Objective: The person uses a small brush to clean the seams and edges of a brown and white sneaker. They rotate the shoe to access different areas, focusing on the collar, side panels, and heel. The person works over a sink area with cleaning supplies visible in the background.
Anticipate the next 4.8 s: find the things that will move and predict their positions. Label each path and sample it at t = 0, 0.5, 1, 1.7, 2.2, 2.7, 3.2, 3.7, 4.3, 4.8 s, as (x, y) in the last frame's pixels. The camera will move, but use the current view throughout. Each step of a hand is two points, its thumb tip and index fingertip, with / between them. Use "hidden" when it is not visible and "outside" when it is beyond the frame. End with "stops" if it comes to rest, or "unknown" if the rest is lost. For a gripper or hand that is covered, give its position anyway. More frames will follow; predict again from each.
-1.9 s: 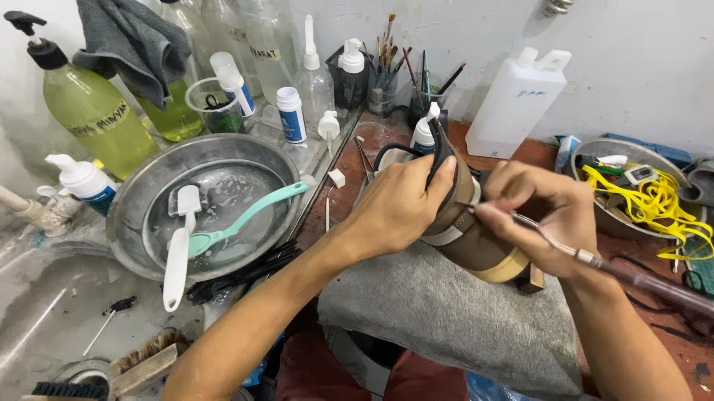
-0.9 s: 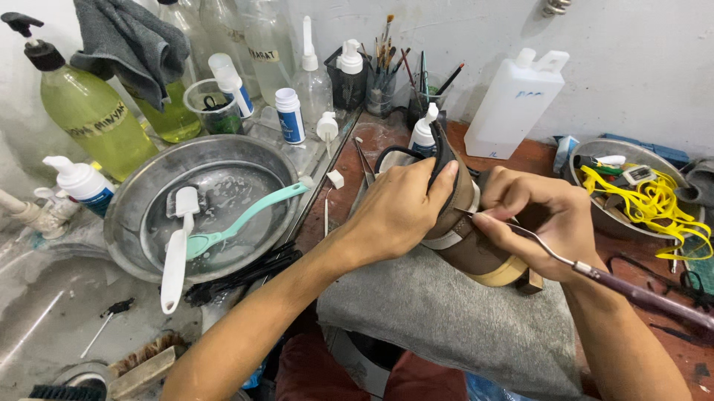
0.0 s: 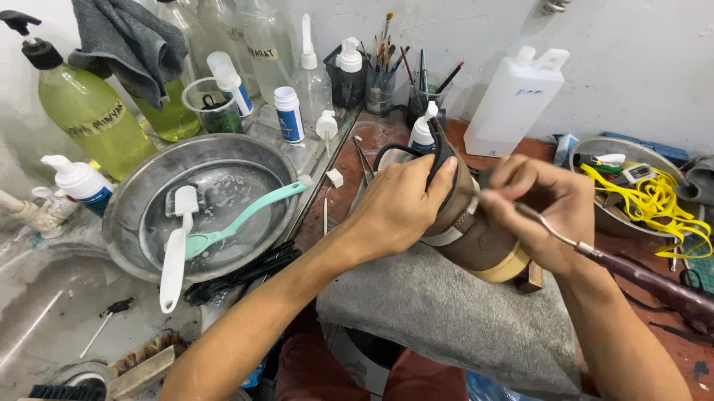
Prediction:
brown and white sneaker: (464, 221) (463, 221) (461, 218) (462, 218) (463, 218) (461, 218) (461, 218) (460, 212) stops
palette knife with maroon handle: (591, 253) (594, 253) (595, 260) (588, 260) (586, 248) (583, 246) (580, 258) (587, 249) (579, 242) (581, 235)
left hand: (454, 164)/(429, 197) (453, 163)/(427, 197) (448, 159)/(417, 192) (446, 158)/(420, 189) (447, 159)/(420, 192) (447, 160)/(427, 188) (448, 159)/(425, 193) (442, 154)/(423, 189) (437, 152)/(426, 181) (438, 154)/(430, 181)
right hand: (480, 195)/(514, 211) (477, 201)/(509, 217) (479, 207)/(510, 222) (484, 190)/(513, 209) (480, 189)/(510, 206) (481, 186)/(510, 202) (475, 194)/(500, 213) (477, 194)/(501, 209) (480, 176)/(502, 198) (477, 181)/(495, 195)

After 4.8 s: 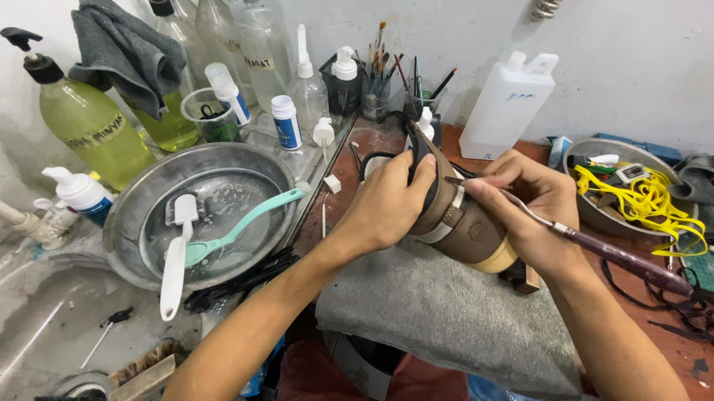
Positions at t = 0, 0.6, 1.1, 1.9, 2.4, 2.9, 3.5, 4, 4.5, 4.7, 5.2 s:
palette knife with maroon handle: (571, 234) (566, 244) (575, 241) (570, 238) (572, 239) (569, 244) (571, 240) (570, 246) (570, 249) (571, 252) (562, 255)
right hand: (469, 184)/(487, 197) (466, 189)/(485, 205) (476, 181)/(495, 197) (469, 188)/(487, 201) (472, 188)/(490, 201) (464, 205)/(482, 216) (470, 188)/(488, 202) (467, 200)/(486, 213) (465, 204)/(483, 219) (466, 213)/(486, 227) (454, 210)/(470, 220)

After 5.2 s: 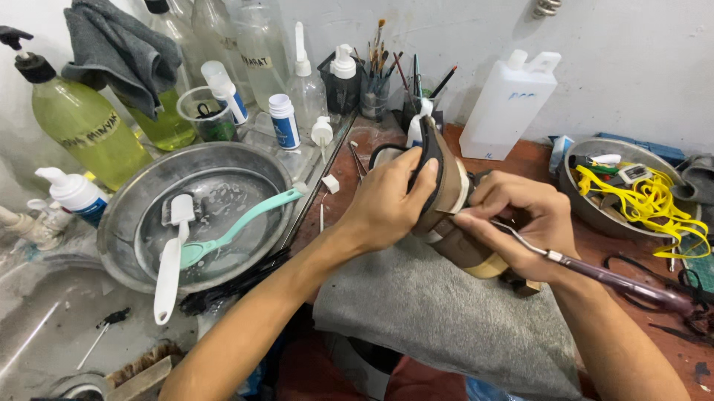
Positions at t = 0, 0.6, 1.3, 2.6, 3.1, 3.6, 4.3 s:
brown and white sneaker: (451, 206) (440, 200) (442, 201) (428, 206) stops
palette knife with maroon handle: (563, 261) (533, 253) (488, 307) (506, 281) (502, 280) (497, 281) (498, 291)
left hand: (435, 163)/(426, 186) (418, 168)/(416, 173) (410, 212)/(403, 227) (402, 210)/(407, 223) (403, 259)/(402, 236) (405, 267)/(405, 235) (410, 249)/(406, 231)
right hand: (453, 214)/(469, 224) (445, 202)/(458, 207) (429, 244)/(441, 253) (430, 247)/(443, 252) (434, 239)/(447, 239) (440, 228)/(448, 230) (456, 223)/(440, 213)

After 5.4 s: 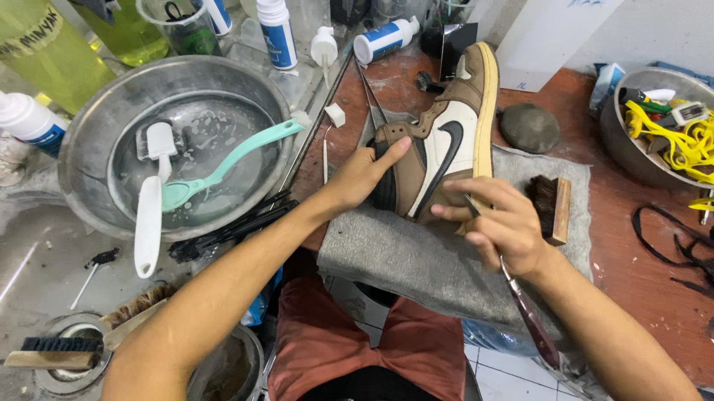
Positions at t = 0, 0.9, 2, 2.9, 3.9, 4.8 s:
brown and white sneaker: (444, 139) (449, 146) (446, 148) (446, 147) (439, 148) (437, 156)
palette knife with maroon handle: (514, 286) (531, 252) (508, 241) (511, 250) (505, 229) (508, 183)
left hand: (406, 147)/(399, 183) (416, 207)/(420, 165) (429, 198)/(425, 171) (423, 192)/(427, 161) (420, 189)/(431, 159) (404, 132)/(425, 133)
right hand: (472, 241)/(466, 241) (505, 180)/(491, 203) (457, 184)/(477, 191) (473, 181)/(465, 197) (435, 173)/(448, 167) (422, 168)/(433, 169)

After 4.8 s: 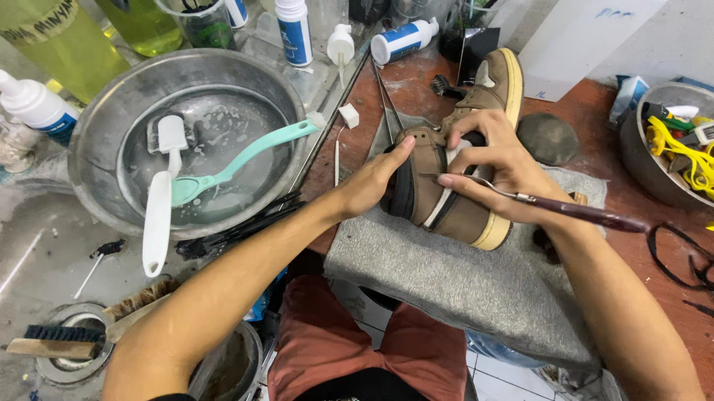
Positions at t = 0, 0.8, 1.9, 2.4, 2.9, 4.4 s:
palette knife with maroon handle: (530, 199) (531, 193) (527, 201) (533, 203) (526, 205) (543, 190)
left hand: (426, 141)/(445, 142) (426, 141)/(447, 144) (420, 141)/(438, 148) (426, 138)/(445, 144) (422, 141)/(443, 150) (443, 141)/(426, 184)
right hand: (440, 179)/(451, 180) (448, 164)/(453, 167) (437, 175)/(449, 176) (442, 177)/(452, 181) (436, 178)/(449, 183) (478, 128)/(482, 144)

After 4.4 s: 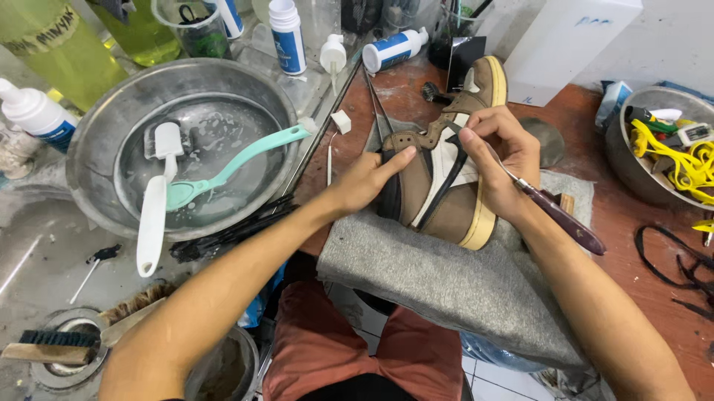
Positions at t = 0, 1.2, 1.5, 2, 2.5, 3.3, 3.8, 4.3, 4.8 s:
brown and white sneaker: (448, 162) (459, 166) (455, 165) (453, 166) (474, 151) (512, 106) (509, 109) (528, 118) (509, 133)
palette knife with maroon handle: (527, 188) (531, 193) (529, 190) (530, 190) (577, 189) (642, 158) (666, 196) (663, 178) (677, 230)
left hand: (429, 142)/(415, 184) (429, 209)/(432, 181) (420, 198)/(429, 161) (406, 229)/(430, 186) (409, 174)/(409, 148) (474, 91)/(475, 54) (458, 78)/(465, 39) (480, 88)/(481, 38) (458, 89)/(462, 59)
right hand: (462, 129)/(467, 145) (471, 127)/(475, 143) (470, 127)/(475, 142) (474, 127)/(476, 145) (581, 107)/(529, 96) (611, 67)/(581, 89) (625, 105)/(588, 122) (641, 69)/(592, 106) (632, 127)/(575, 146)

